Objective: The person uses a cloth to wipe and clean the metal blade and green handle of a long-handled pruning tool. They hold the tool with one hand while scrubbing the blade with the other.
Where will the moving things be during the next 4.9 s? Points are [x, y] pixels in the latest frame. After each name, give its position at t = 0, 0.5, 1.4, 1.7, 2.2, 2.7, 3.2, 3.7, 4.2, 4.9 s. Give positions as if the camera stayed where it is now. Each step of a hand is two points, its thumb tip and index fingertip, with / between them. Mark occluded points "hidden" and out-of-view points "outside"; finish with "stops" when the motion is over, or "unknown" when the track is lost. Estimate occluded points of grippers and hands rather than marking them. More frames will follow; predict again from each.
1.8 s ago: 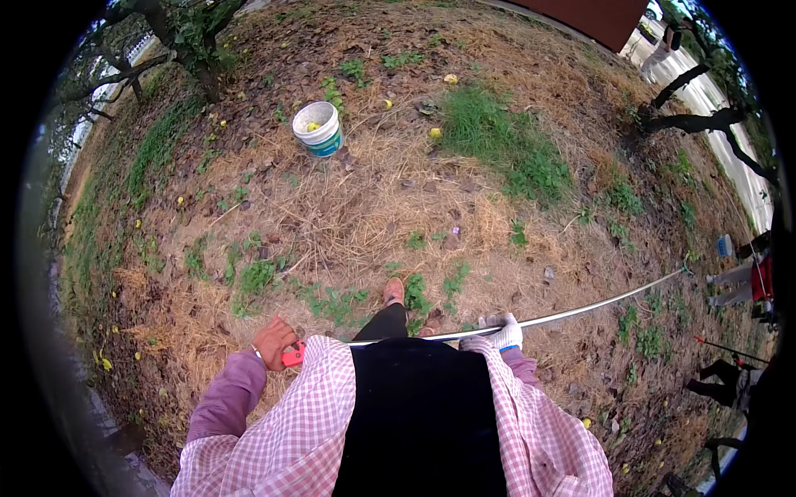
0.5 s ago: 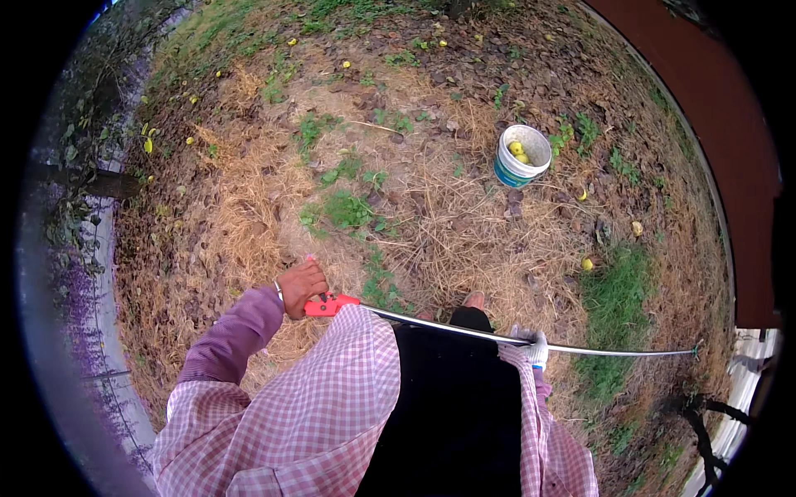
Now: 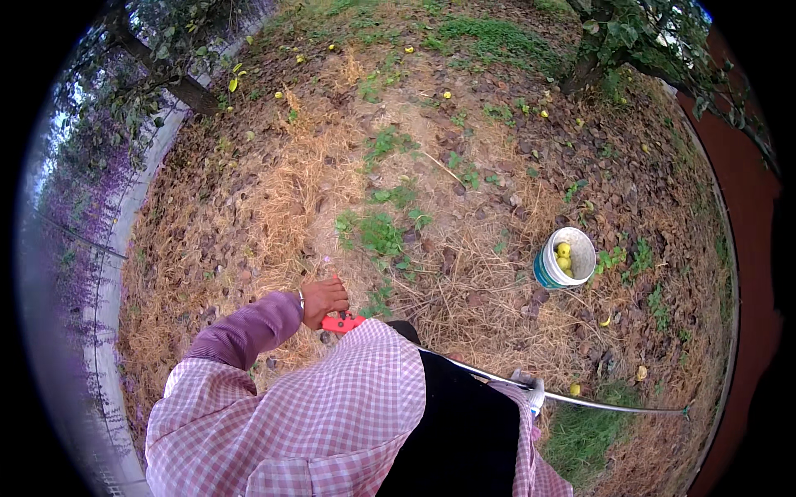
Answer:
long metal picker pole with red grip and green claw head: [520, 386] [526, 311] [419, 165] [406, 130] [383, 95] [328, 57] [281, 43] [245, 43] [230, 27] outside
left hand: [333, 321]/[342, 310] [323, 295]/[331, 278] [248, 255]/[251, 238] [263, 251]/[261, 236] [296, 254]/[286, 245] [278, 235]/[272, 234] [279, 222]/[275, 224] [286, 194]/[284, 200] [280, 162]/[281, 169] [286, 161]/[282, 165]
right hand: [541, 379]/[534, 381] [543, 309]/[534, 313] [439, 176]/[435, 179] [418, 140]/[416, 143] [378, 117]/[377, 119] [316, 72]/[316, 75] [267, 53]/[270, 55] [241, 57]/[243, 59] [234, 43]/[234, 45] outside

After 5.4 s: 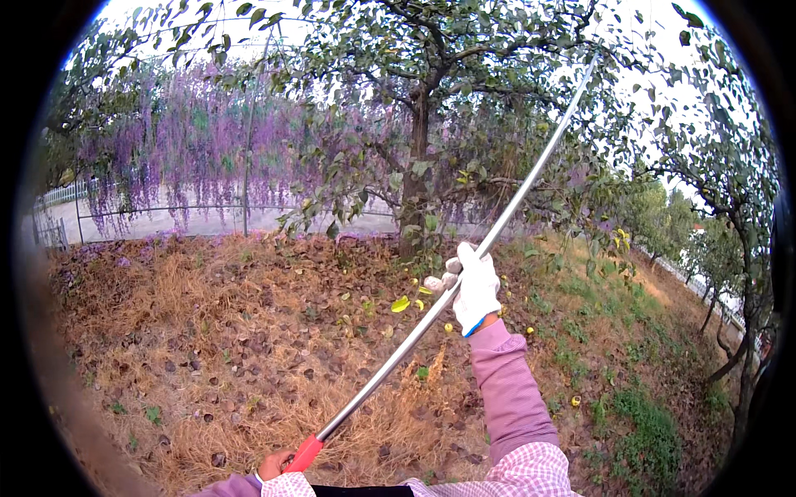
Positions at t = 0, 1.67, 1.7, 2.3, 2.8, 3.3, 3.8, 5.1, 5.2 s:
long metal picker pole with red grip and green claw head: [488, 242] [486, 378] [489, 380] [578, 358] [580, 362] [601, 315] [613, 290] [546, 402] [529, 425]
left hand: [302, 477]/[300, 456] [238, 495]/[236, 480] [238, 494]/[236, 480] [332, 488]/[342, 471] [356, 496]/[361, 477] [437, 456]/[448, 452] [495, 403]/[501, 400] [277, 495]/[279, 487] [257, 492]/[257, 485]
right hand: [466, 246]/[466, 247] [415, 403]/[416, 405] [417, 407]/[418, 410] [562, 352]/[562, 354] [553, 367]/[554, 372] [587, 325]/[583, 334] [603, 294]/[597, 299] [524, 399]/[516, 406] [541, 403]/[533, 413]

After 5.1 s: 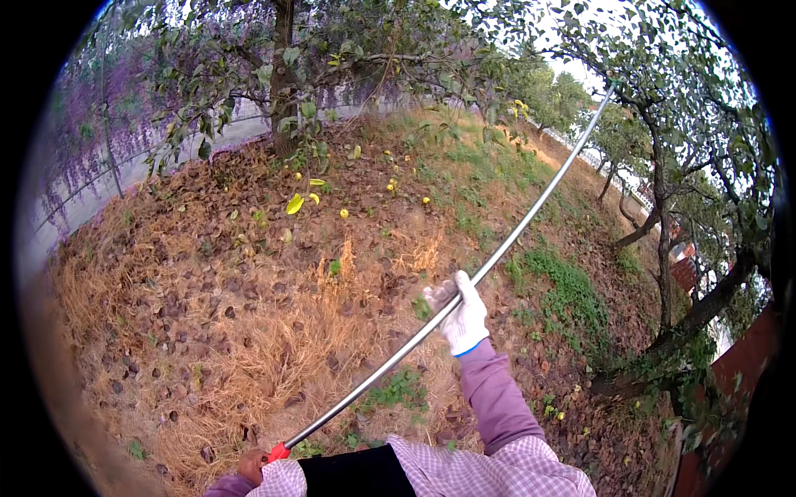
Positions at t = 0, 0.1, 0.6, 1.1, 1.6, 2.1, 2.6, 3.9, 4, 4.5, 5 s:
long metal picker pole with red grip and green claw head: [483, 273] [472, 301] [406, 386] [366, 405] [310, 448] [317, 442] [317, 446] [320, 453] [321, 455] [319, 463] [317, 461]
curved detachable claw finger with metal base: hidden hidden hidden hidden [522, 302] [503, 313] [501, 328] [507, 342] [507, 345] [497, 344] [484, 358]
left hand: [274, 468]/[270, 459] [258, 476]/[252, 469] [183, 493]/[171, 479] [283, 454]/[270, 453] [276, 472]/[267, 447] [302, 460]/[293, 459] [286, 464]/[281, 465] [273, 477]/[273, 475] [272, 478]/[272, 476] [277, 483]/[278, 478] [279, 478]/[286, 469]
right hand: [464, 276]/[458, 285] [479, 276]/[475, 288] [428, 342]/[418, 346] [365, 388]/[359, 394] [330, 423]/[323, 425] [464, 381]/[448, 383] [506, 322]/[499, 314] [501, 344]/[515, 331] [502, 344]/[517, 331] [491, 348]/[510, 334] [477, 360]/[495, 349]

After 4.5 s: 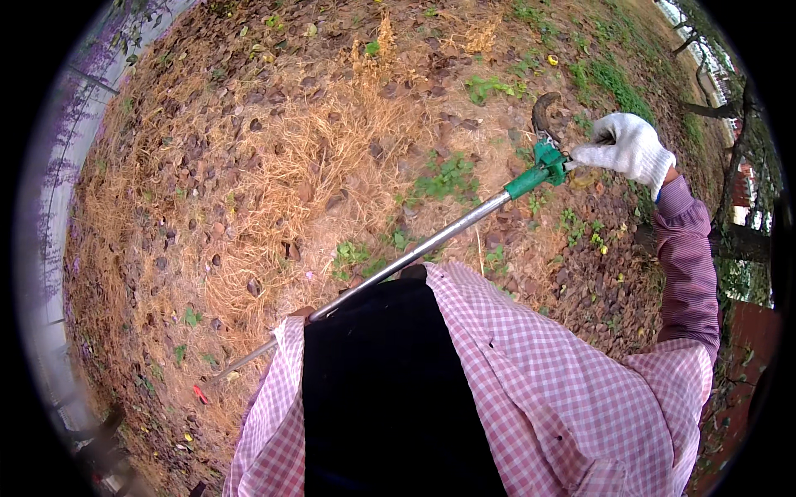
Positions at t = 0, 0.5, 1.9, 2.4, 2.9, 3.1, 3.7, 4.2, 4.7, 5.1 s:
long metal picker pole with red grip and green claw head: [354, 292] [352, 291] [393, 252] [391, 251] [388, 244] [388, 248] [379, 254] [379, 255] [361, 243] [353, 237]
curved detachable claw finger with metal base: [590, 154] [575, 169] [563, 164] [561, 168] [545, 172] [538, 179] [534, 205] [484, 208] hidden hidden
left hand: [316, 312]/[316, 304] [316, 308]/[322, 294] [414, 261]/[399, 263] [414, 261]/[401, 258] [410, 255]/[396, 257] [414, 253]/[397, 257] [402, 251]/[385, 254] [400, 252]/[384, 254] [385, 240]/[371, 242] [377, 234]/[365, 235]
right hand: [582, 156]/[605, 146] [564, 168]/[585, 160] [544, 173]/[557, 153] [539, 176]/[553, 155] [528, 146]/[540, 149] [527, 164]/[555, 167] [510, 238]/[531, 185] [501, 253]/[522, 211] [497, 232]/[500, 230] [490, 254]/[492, 257]

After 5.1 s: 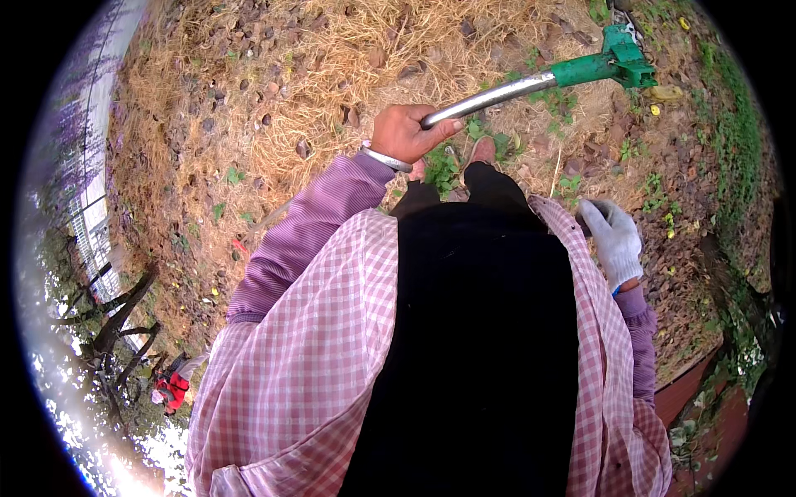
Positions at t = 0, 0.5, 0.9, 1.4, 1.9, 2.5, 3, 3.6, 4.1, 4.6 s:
long metal picker pole with red grip and green claw head: [427, 123] [416, 152] [412, 159] [439, 140] [419, 191] [420, 186] [419, 183] [413, 181] [449, 181] [424, 189]
curved detachable claw finger with metal base: hidden hidden hidden hidden [457, 161] [457, 161] [458, 159] [462, 154] [506, 185] [639, 216]
left hand: [459, 128]/[442, 124] [442, 157]/[436, 154] [437, 162]/[427, 171] [460, 146]/[446, 146] [497, 192]/[474, 191] [493, 179]/[479, 173] [490, 181]/[476, 174] [489, 176]/[470, 171] [470, 189]/[453, 185] [436, 198]/[430, 194]
right hand: [585, 203]/[584, 204] [571, 182]/[567, 185] [547, 199]/[547, 201] [500, 192]/[502, 199] [467, 178]/[470, 175] [457, 174]/[456, 165] [456, 176]/[461, 167] [454, 169]/[461, 161] [498, 189]/[507, 182] [647, 237]/[642, 208]

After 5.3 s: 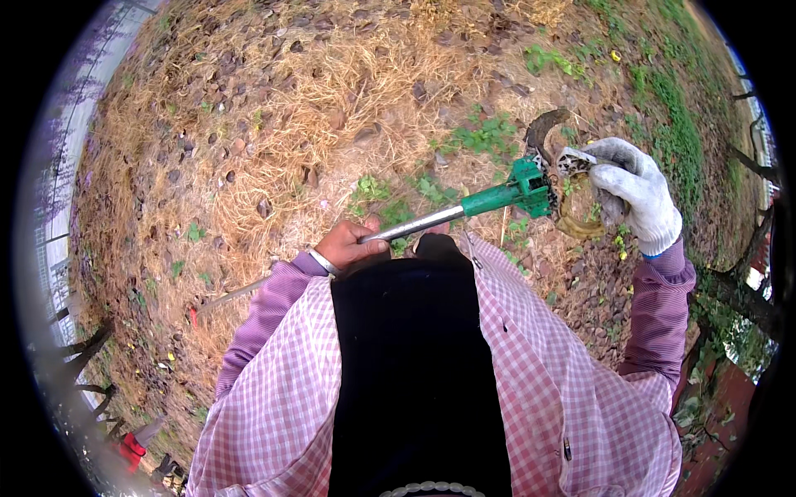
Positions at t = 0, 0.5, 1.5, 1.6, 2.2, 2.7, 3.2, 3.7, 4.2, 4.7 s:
long metal picker pole with red grip and green claw head: [379, 236] [380, 242] [381, 241] [380, 241] [379, 239] [375, 238] [369, 236] [364, 234] [361, 240] [362, 247]
curved detachable claw finger with metal base: [582, 160] [572, 170] [571, 173] [570, 173] [572, 182] [568, 185] [560, 192] [551, 186] [544, 198] [555, 224]
left hand: [384, 245]/[372, 256] [383, 250]/[368, 264] [381, 248]/[360, 265] [378, 249]/[358, 266] [374, 247]/[354, 267] [371, 245]/[351, 265] [364, 243]/[343, 263] [353, 240]/[327, 258] [350, 250]/[340, 266] [350, 259]/[352, 271]
right hand: [600, 168]/[589, 156] [590, 175]/[579, 166] [583, 179]/[569, 165] [578, 183]/[567, 165] [564, 201]/[555, 173] [559, 193]/[551, 170] [547, 201]/[546, 173] [544, 202]/[542, 166] [547, 214]/[537, 184] [552, 239]/[558, 213]

